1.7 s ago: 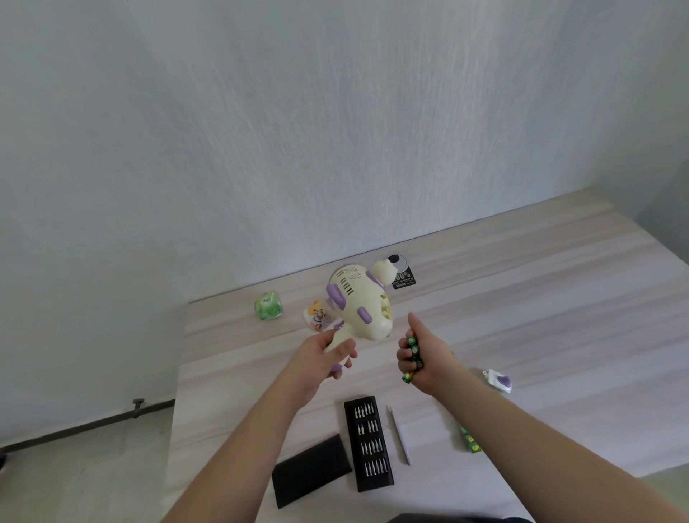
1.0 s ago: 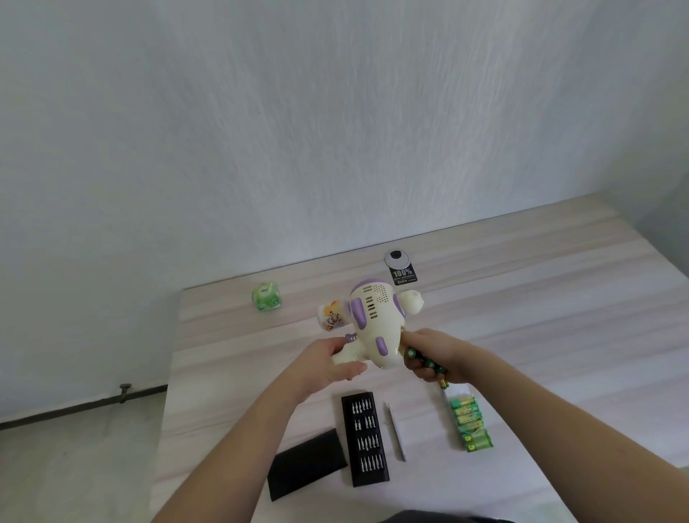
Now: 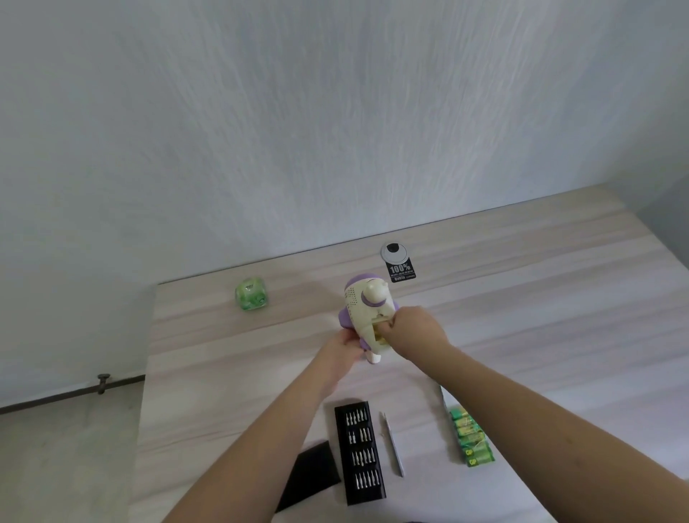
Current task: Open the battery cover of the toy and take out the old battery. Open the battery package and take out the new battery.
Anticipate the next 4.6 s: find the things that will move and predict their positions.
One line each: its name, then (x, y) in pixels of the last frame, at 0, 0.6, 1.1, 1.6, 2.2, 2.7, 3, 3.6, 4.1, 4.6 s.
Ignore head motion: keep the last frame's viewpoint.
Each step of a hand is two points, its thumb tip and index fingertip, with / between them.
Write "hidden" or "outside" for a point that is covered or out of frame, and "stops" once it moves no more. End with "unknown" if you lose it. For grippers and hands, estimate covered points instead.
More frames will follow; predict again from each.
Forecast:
bunch of green and gold batteries: (412, 365) (407, 358) (420, 425) (401, 465) (386, 469) (409, 429) (402, 418) (407, 431) (403, 423) (409, 431)
left hand: (373, 350)/(377, 338) (349, 352)/(361, 337) (376, 407)/(373, 389) (369, 457)/(352, 398) (362, 458)/(345, 399) (377, 460)/(372, 406) (388, 448)/(385, 426) (402, 447)/(399, 404) (409, 444)/(398, 407) (413, 447)/(407, 409)
right hand: (386, 322)/(400, 335) (386, 321)/(393, 346) (407, 396)/(408, 412) (390, 439)/(401, 444) (374, 442)/(383, 450) (401, 410)/(409, 419) (392, 416)/(401, 410) (397, 427)/(404, 401) (400, 423)/(397, 409) (418, 404)/(411, 400)

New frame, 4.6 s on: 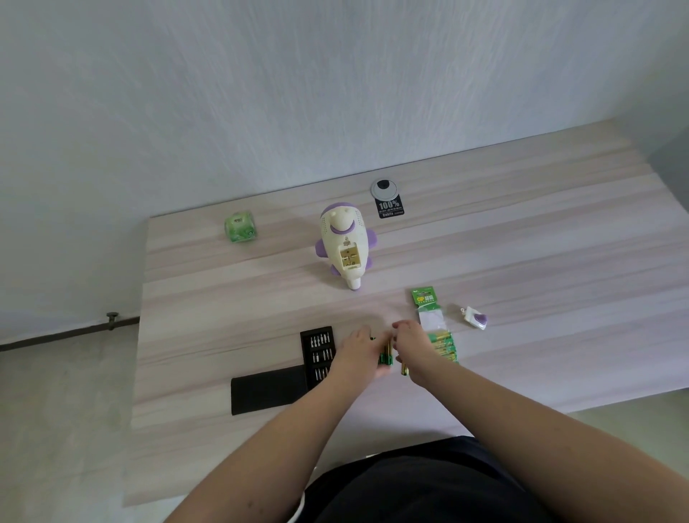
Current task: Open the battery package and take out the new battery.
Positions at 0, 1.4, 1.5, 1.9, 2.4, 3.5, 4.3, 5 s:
bunch of green and gold batteries: (388, 353) (377, 346) (378, 345) (389, 348) (375, 347) stops
green AA battery: hidden hidden hidden hidden hidden hidden (437, 331) (446, 309)
green AA battery: hidden hidden hidden hidden hidden hidden (440, 335) (455, 304)
left hand: (389, 365)/(386, 333) (379, 360)/(371, 333) (380, 362)/(372, 331) (402, 350)/(389, 329) (440, 354)/(416, 343) (440, 359)/(415, 335) (439, 358)/(413, 336) (435, 321)/(424, 317)
right hand: (396, 328)/(391, 326) (385, 344)/(396, 350) (387, 347)/(397, 350) (429, 344)/(433, 349) (453, 327)/(441, 325) (449, 337)/(448, 323) (459, 337)/(452, 329) (455, 317)/(447, 315)

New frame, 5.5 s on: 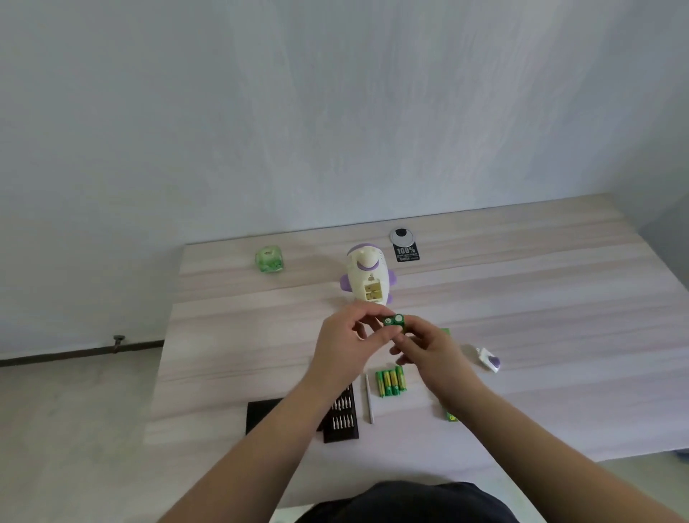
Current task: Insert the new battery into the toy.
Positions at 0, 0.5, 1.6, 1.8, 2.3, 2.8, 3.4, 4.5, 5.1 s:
green AA battery: (390, 321) (331, 324) (352, 287) (358, 281) (370, 283) stops
green AA battery: (399, 320) (353, 323) (411, 293) (397, 281) (383, 283) (376, 281) (375, 286) stops
left hand: (396, 328)/(394, 314) (335, 323)/(335, 315) (357, 288)/(355, 280) (362, 284)/(360, 271) (370, 289)/(370, 274) (366, 290)/(365, 282) (369, 292)/(367, 280) (408, 351)/(408, 351) (457, 412)/(441, 381)
right hand: (392, 333)/(384, 323) (346, 336)/(339, 322) (408, 298)/(407, 291) (397, 284)/(398, 270) (383, 290)/(381, 281) (377, 283)/(378, 279) (381, 295)/(379, 287) (465, 338)/(463, 329) (461, 393)/(457, 383)

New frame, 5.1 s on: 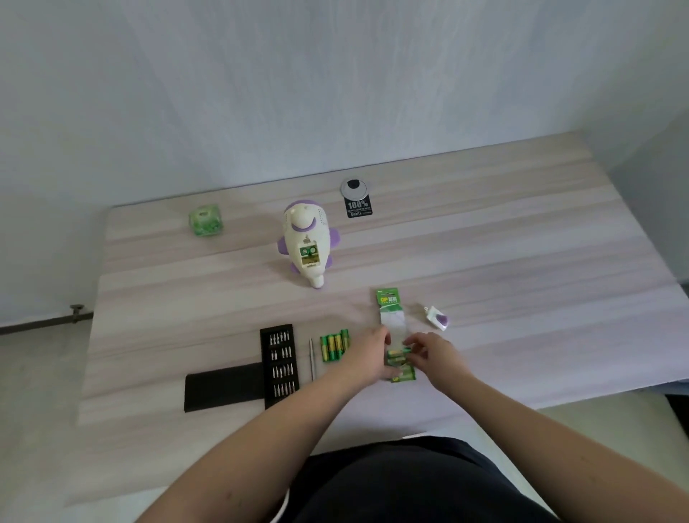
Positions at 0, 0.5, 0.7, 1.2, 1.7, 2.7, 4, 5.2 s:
green AA battery: (397, 356) (399, 352) (396, 349) (424, 334) (378, 305) (303, 302) (302, 258) (305, 260)
green AA battery: (398, 361) (399, 359) (397, 354) (421, 340) (388, 304) (313, 301) (317, 258) (313, 258)
left hand: (401, 374)/(388, 343) (400, 375)/(387, 343) (401, 374)/(386, 342) (401, 375)/(388, 342) (373, 314)/(373, 295) (305, 306)/(310, 292) (306, 263)/(301, 245) (304, 272)/(289, 238)
right hand: (408, 354)/(405, 344) (404, 357)/(407, 342) (404, 351)/(405, 339) (431, 340)/(432, 344) (388, 317)/(380, 311) (304, 317)/(299, 317) (320, 263)/(317, 253) (320, 265)/(323, 243)

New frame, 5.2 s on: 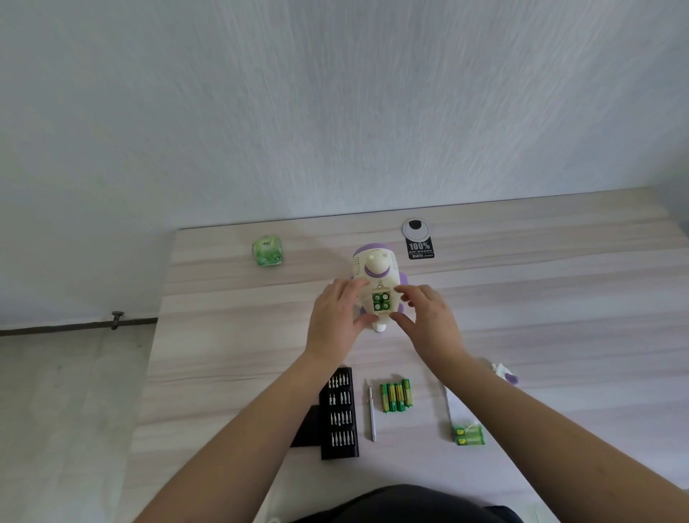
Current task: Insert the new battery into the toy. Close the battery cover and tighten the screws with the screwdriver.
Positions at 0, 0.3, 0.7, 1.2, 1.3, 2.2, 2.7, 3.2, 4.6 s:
cream and purple toy: (378, 285) (379, 285) (376, 287) (375, 310) (377, 313) (383, 315) stops
white and purple battery cover: (505, 374) (505, 374) (505, 374) (503, 374) (503, 374) (501, 373) (499, 352) (425, 319) (401, 312)
green AA battery: (377, 297) (377, 297) (379, 300) (390, 312) (389, 315) (395, 311) (394, 309) (396, 311) hidden
green AA battery: (385, 297) (385, 297) (388, 298) (398, 318) (398, 320) (404, 315) (403, 313) (405, 316) hidden
green AA battery: (378, 306) (378, 306) (381, 309) (386, 319) (386, 324) (392, 319) (391, 317) (394, 321) hidden
green AA battery: (385, 305) (385, 306) (390, 307) (393, 325) (394, 328) (400, 324) (399, 323) (403, 325) hidden
left hand: (375, 318)/(364, 283) (384, 321)/(355, 246) (374, 334)/(348, 261) (360, 312)/(351, 266) (372, 319)/(358, 264) (378, 326)/(369, 290) (379, 327)/(365, 287) (385, 326)/(357, 259) (402, 320)/(405, 300)
right hand: (393, 313)/(397, 290) (386, 300)/(399, 275) (367, 311)/(397, 277) (379, 339)/(384, 292) (381, 342)/(384, 295) (494, 384)/(497, 366) (496, 353)/(498, 342) (414, 332)/(418, 312) (421, 323)/(409, 309)

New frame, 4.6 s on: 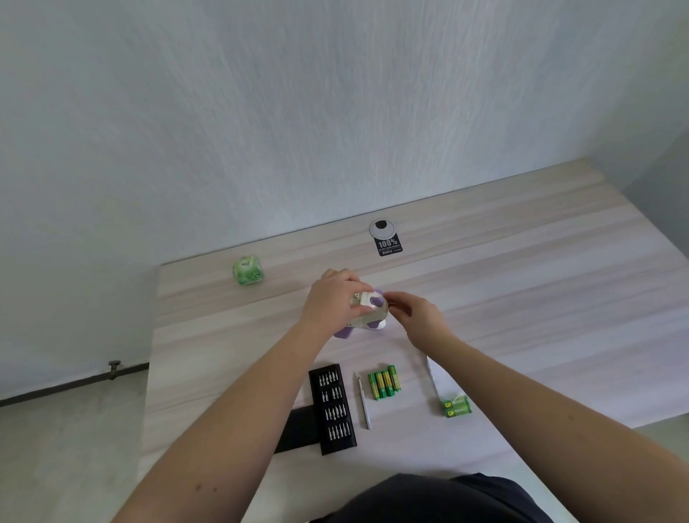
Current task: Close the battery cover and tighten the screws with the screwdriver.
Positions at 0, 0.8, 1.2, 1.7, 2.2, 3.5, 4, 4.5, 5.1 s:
left hand: (373, 307)/(374, 288) (373, 307)/(375, 289) (375, 307)/(376, 290) (372, 307)/(375, 290) (373, 306)/(376, 289) (368, 309)/(367, 293) (361, 300)/(361, 271) (362, 304)/(338, 281) (361, 303)/(338, 281)
right hand: (392, 307)/(380, 297) (389, 305)/(379, 299) (381, 307)/(381, 299) (381, 309)/(381, 300) (379, 309)/(379, 299) (372, 300)/(373, 294) stops

